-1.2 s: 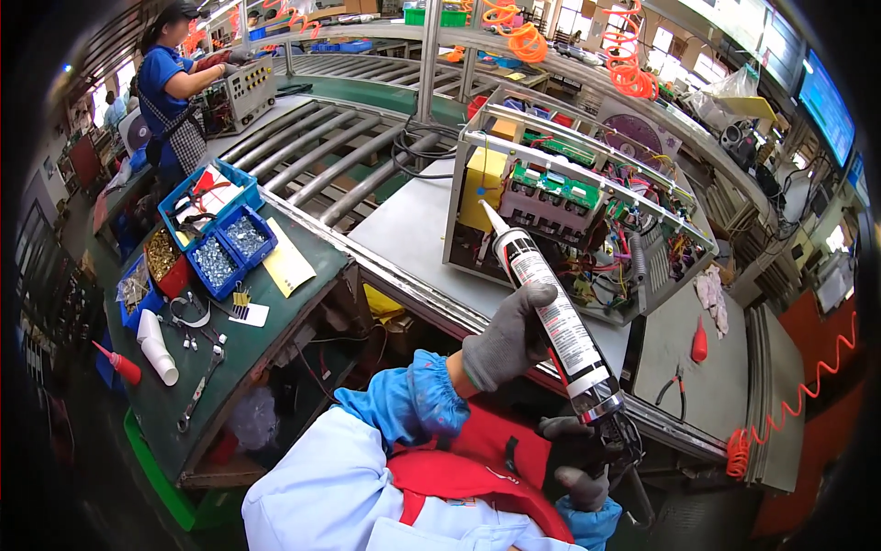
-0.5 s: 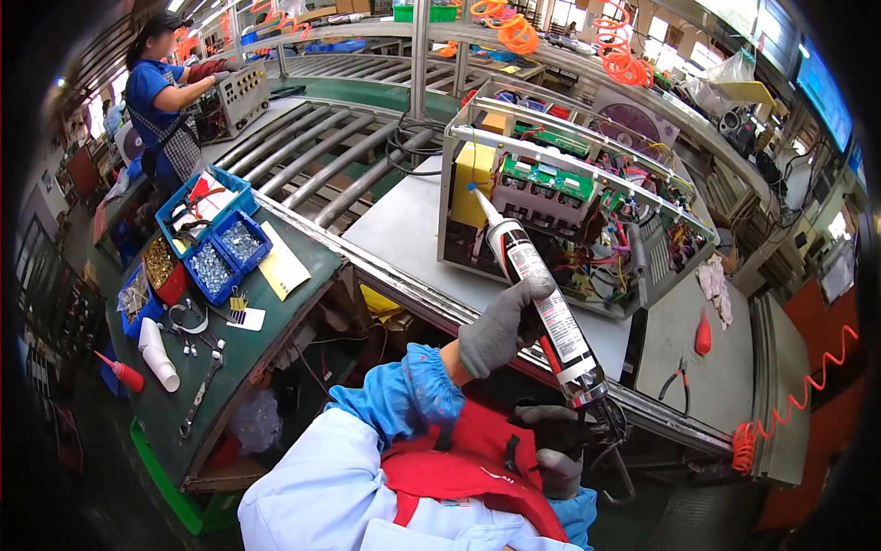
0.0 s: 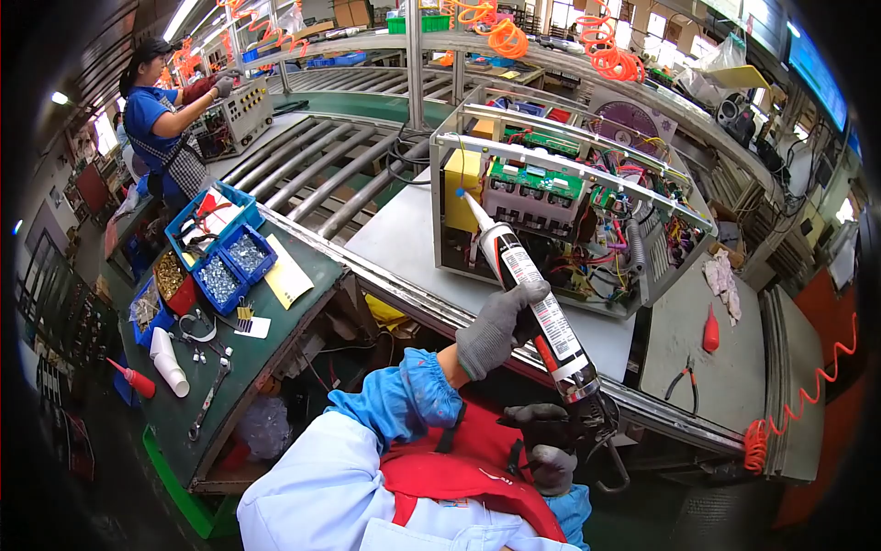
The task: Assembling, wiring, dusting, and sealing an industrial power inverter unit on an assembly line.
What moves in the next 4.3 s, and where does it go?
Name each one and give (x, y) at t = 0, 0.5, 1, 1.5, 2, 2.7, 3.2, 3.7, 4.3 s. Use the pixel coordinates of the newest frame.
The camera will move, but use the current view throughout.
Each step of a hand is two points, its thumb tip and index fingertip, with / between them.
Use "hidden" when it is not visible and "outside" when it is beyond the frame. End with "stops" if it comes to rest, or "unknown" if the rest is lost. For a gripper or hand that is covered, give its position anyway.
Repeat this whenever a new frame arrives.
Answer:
caulking gun with white sealant cartridge: (549, 321) (550, 320) (551, 317) (551, 317) (553, 317) (574, 360) (717, 384) (752, 354) (734, 342)
left hand: (541, 287)/(543, 305) (543, 282)/(541, 300) (540, 279)/(540, 298) (538, 277)/(543, 287) (538, 279)/(542, 287) (555, 329)/(571, 334) (618, 392)/(622, 394) (437, 314)/(442, 320) (451, 203)/(450, 198)
right hand: (542, 455)/(537, 409) (544, 451)/(539, 405) (544, 444)/(540, 413) (545, 441)/(540, 417) (544, 441)/(541, 417) (614, 490)/(585, 458) (706, 498)/(698, 469) (744, 412)/(730, 414) (708, 328)/(717, 315)

